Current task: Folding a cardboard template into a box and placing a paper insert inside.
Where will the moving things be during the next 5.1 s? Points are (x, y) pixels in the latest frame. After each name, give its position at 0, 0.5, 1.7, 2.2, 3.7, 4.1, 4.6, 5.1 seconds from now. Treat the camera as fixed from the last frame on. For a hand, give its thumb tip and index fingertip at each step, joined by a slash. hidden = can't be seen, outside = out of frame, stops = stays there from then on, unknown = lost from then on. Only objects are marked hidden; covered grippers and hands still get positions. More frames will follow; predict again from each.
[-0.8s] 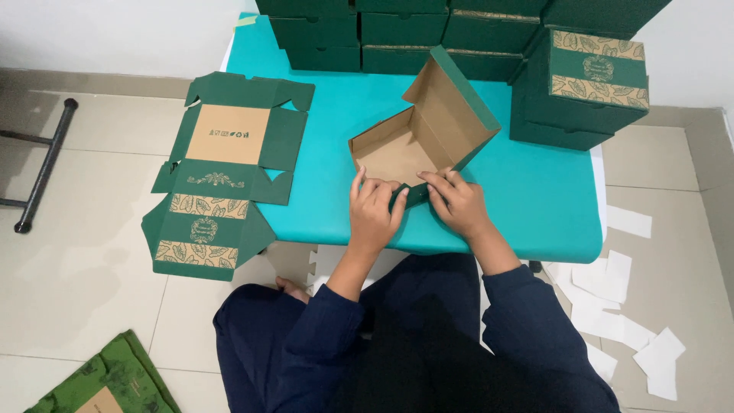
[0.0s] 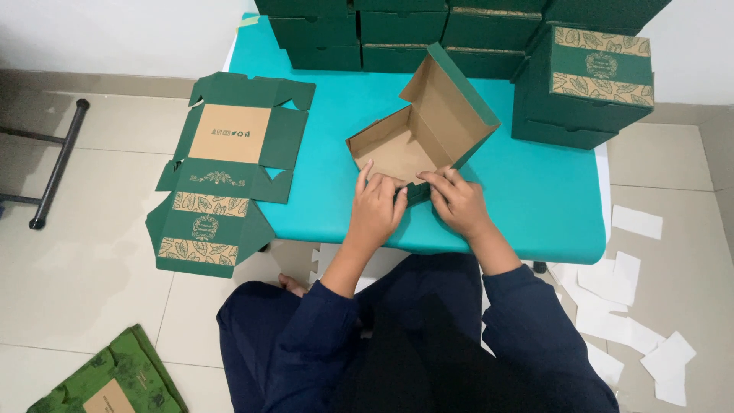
green cardboard box with leaf-patterned lid: (419, 138) (418, 138) (422, 164) (422, 165) (417, 156) (420, 157) (420, 173) (419, 181)
white paper insert: hidden hidden (601, 269) (529, 282) (387, 180) (405, 197) stops
left hand: (404, 187)/(399, 189) (418, 191)/(408, 192) (386, 172)/(373, 142) (386, 174)/(372, 143) (378, 167)/(369, 131) (360, 145)/(346, 113) (376, 149)/(372, 127) (372, 173)/(373, 141)
right hand: (432, 183)/(418, 174) (432, 184)/(419, 179) (602, 274)/(611, 269) (538, 298)/(542, 295) (408, 196)/(405, 182) (492, 92)/(516, 74) (473, 163)/(480, 162) (471, 180)/(466, 142)

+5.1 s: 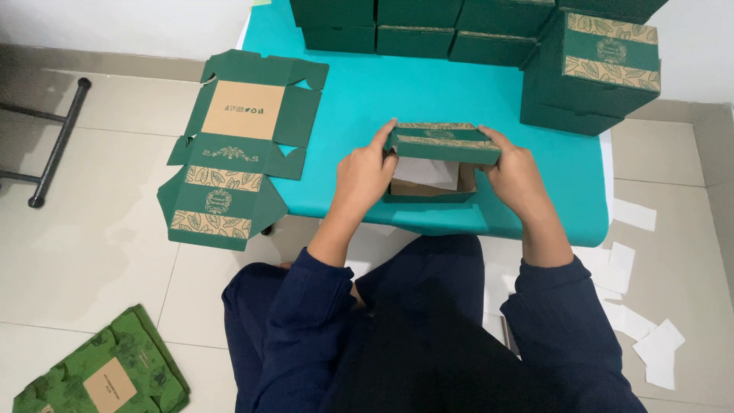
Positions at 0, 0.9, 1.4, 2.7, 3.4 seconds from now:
left hand: (389, 153)/(390, 122) (383, 157)/(389, 120) (388, 161)/(392, 121) (405, 210)/(396, 140) (402, 192)/(409, 180)
right hand: (486, 163)/(482, 125) (487, 175)/(478, 134) (485, 176)/(480, 135) (490, 187)/(486, 138) (482, 193)/(480, 180)

